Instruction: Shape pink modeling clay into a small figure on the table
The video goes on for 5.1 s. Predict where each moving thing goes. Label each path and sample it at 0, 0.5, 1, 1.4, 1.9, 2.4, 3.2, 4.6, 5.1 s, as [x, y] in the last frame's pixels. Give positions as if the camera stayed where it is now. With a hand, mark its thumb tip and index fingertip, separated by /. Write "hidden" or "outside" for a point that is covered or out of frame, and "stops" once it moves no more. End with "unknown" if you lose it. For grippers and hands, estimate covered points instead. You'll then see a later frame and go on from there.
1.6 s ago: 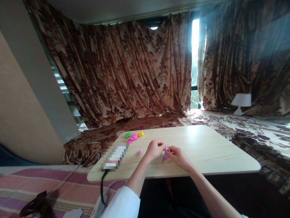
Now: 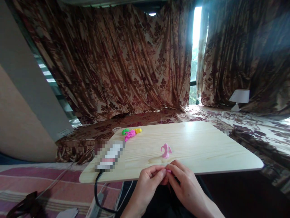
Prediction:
small pink clay ball: [168, 172] [165, 172] [168, 174] [168, 172] [169, 173] [162, 171] [147, 149] stops
pinched piece of pink clay: hidden hidden hidden hidden hidden [180, 159] [174, 165] [172, 168] [172, 169]
left hand: [166, 171]/[169, 170] [162, 167]/[168, 176] [165, 170]/[170, 180] [170, 174]/[171, 172] [166, 169]/[169, 178] [163, 170]/[163, 170] [171, 167]/[174, 163] [172, 170]/[173, 170] [172, 170]/[173, 171]
right hand: [169, 174]/[165, 177] [168, 179]/[164, 173] [170, 175]/[168, 182] [172, 168]/[168, 173] [169, 174]/[166, 180] [179, 158]/[177, 162] [177, 163]/[175, 160] [174, 168]/[172, 172] [175, 167]/[172, 170]

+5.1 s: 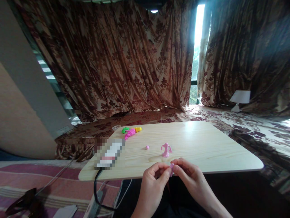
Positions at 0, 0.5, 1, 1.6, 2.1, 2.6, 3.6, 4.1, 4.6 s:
left hand: [172, 169]/[173, 170] [169, 167]/[174, 174] [169, 167]/[172, 167] [170, 166]/[176, 174] [170, 167]/[172, 169] [172, 169]/[173, 175] [170, 169]/[174, 169] [170, 169]/[174, 164] [170, 169]/[173, 166]
right hand: [175, 166]/[172, 169] [174, 169]/[170, 170] [170, 180]/[166, 166] [174, 170]/[171, 175] [172, 177]/[166, 167] [173, 173]/[171, 178] [175, 171]/[171, 170] [173, 172]/[166, 166] [175, 169]/[168, 165]

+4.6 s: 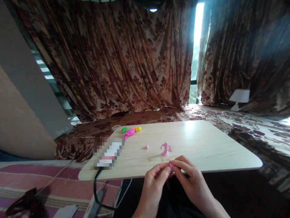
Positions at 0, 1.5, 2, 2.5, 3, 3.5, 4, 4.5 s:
pinched piece of pink clay: [171, 166] [169, 169] [170, 170] [174, 172] [174, 171] [174, 173] [173, 170] [172, 173]
left hand: [170, 168]/[173, 165] [168, 167]/[172, 167] [168, 166]/[175, 168] [172, 168]/[177, 173] [168, 167]/[175, 167] [173, 169]/[178, 176] [168, 164]/[178, 170] [170, 168]/[176, 170]
right hand: [175, 168]/[168, 164] [171, 173]/[164, 164] [172, 172]/[168, 171] [173, 172]/[170, 177] [174, 171]/[171, 171] [174, 172]/[173, 178] [172, 171]/[171, 174] [173, 173]/[167, 168]

